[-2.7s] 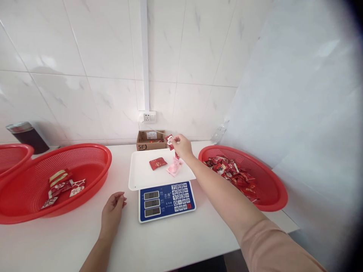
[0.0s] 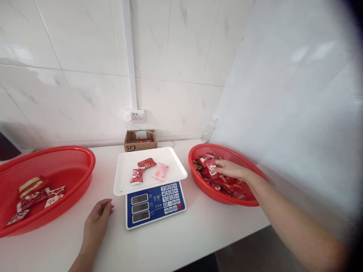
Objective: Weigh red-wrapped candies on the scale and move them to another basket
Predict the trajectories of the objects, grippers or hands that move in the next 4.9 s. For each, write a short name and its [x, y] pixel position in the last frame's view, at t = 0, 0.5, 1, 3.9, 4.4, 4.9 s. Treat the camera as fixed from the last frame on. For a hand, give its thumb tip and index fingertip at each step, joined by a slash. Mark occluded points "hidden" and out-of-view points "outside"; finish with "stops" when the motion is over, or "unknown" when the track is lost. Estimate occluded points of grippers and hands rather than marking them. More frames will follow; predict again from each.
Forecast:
small orange-red candy: hidden [235, 178] [153, 173] stops
right hand: [211, 167]/[210, 170] [231, 179]/[235, 181] [154, 175]/[149, 171] [222, 174]/[218, 164] [230, 172]/[225, 171] [222, 175]/[222, 169]

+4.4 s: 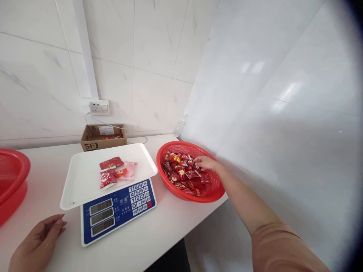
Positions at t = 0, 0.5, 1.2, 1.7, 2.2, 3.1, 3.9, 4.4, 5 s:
red and white KitKat candy: [108, 178] [108, 178] [108, 178] [108, 178] [108, 178] [108, 178] [106, 181] [105, 184] [41, 219]
small dark red candy: [196, 164] [193, 165] [120, 170] [118, 170] [118, 170] [118, 170] [118, 171] [105, 165] [57, 190]
right hand: [197, 164]/[193, 164] [190, 168]/[190, 162] [120, 170]/[120, 157] [162, 203]/[165, 212] [161, 200]/[160, 205] [160, 200]/[159, 207] [160, 202]/[159, 209] stops

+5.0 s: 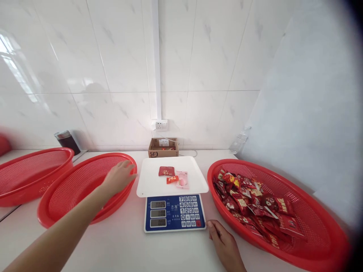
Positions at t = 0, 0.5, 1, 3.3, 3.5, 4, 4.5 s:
red and white KitKat candy: [134, 194] [90, 208] stops
flat dark red candy packet: [166, 171] [166, 175] [166, 179] [106, 189] stops
small dark red candy: [136, 180] [113, 189] [113, 189] hidden hidden hidden hidden
red candy with gold print: hidden hidden hidden [205, 163] [174, 166] [170, 165] [170, 165]
red and white KitKat candy: hidden hidden hidden [214, 163] [185, 164] [181, 167] [181, 171]
left hand: [136, 174]/[136, 168] [173, 178]/[176, 171] [172, 171]/[172, 167] [128, 200]/[128, 197] stops
right hand: [208, 223]/[206, 230] [213, 222]/[208, 223] [212, 222]/[207, 222] [206, 172]/[203, 163] [179, 169]/[180, 165] [176, 168]/[177, 164] [178, 167]/[181, 161]

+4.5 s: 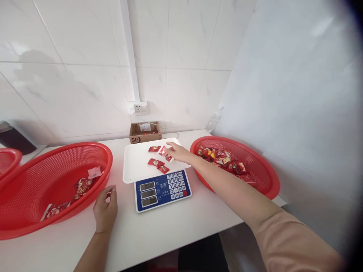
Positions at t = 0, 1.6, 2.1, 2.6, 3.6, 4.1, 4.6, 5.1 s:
maroon candy packet: hidden hidden hidden [217, 145] [148, 161] stops
right hand: [164, 150]/[165, 144] [202, 145]/[197, 139] [235, 174]/[232, 168] [212, 151]/[211, 148] [164, 150]/[162, 144] [194, 152]/[191, 149] [215, 171]/[209, 164] [225, 179]/[221, 176]

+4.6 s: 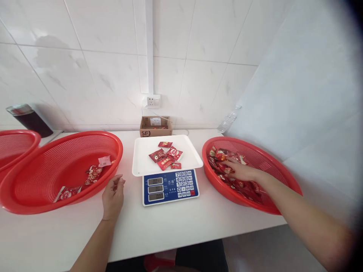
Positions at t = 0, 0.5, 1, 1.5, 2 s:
small orange-red candy: hidden hidden hidden [234, 173] [173, 157]
right hand: [225, 173]/[219, 165] [235, 183]/[232, 179] [241, 184]/[237, 181] [238, 180]/[237, 178] [178, 150]/[174, 145]

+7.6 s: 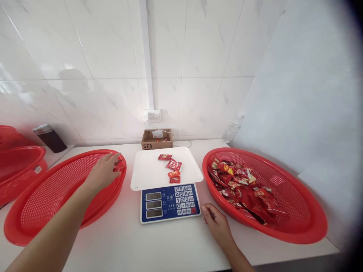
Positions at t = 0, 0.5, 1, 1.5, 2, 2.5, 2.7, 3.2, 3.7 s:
red and white KitKat candy: [174, 165] [175, 166] [176, 168] [178, 167] [117, 156] [105, 173] stops
maroon candy packet: [116, 162] [89, 194] stops
bright red candy packet: [119, 166] [109, 191] [109, 191] [109, 191] [109, 191] hidden hidden hidden hidden
bunch of red wrapped candies: hidden hidden hidden hidden hidden hidden [219, 179] [220, 156] [172, 162]
left hand: [123, 168]/[124, 153] [181, 181]/[180, 160] [180, 169]/[178, 163] [178, 171]/[177, 167] [122, 152]/[120, 150] unknown
right hand: [202, 207]/[201, 213] [203, 208]/[202, 214] [202, 208]/[201, 214] [202, 208]/[200, 214] [203, 210]/[200, 217] [222, 180]/[220, 169] [219, 187]/[217, 178] [221, 159]/[217, 156] [171, 158]/[172, 156]

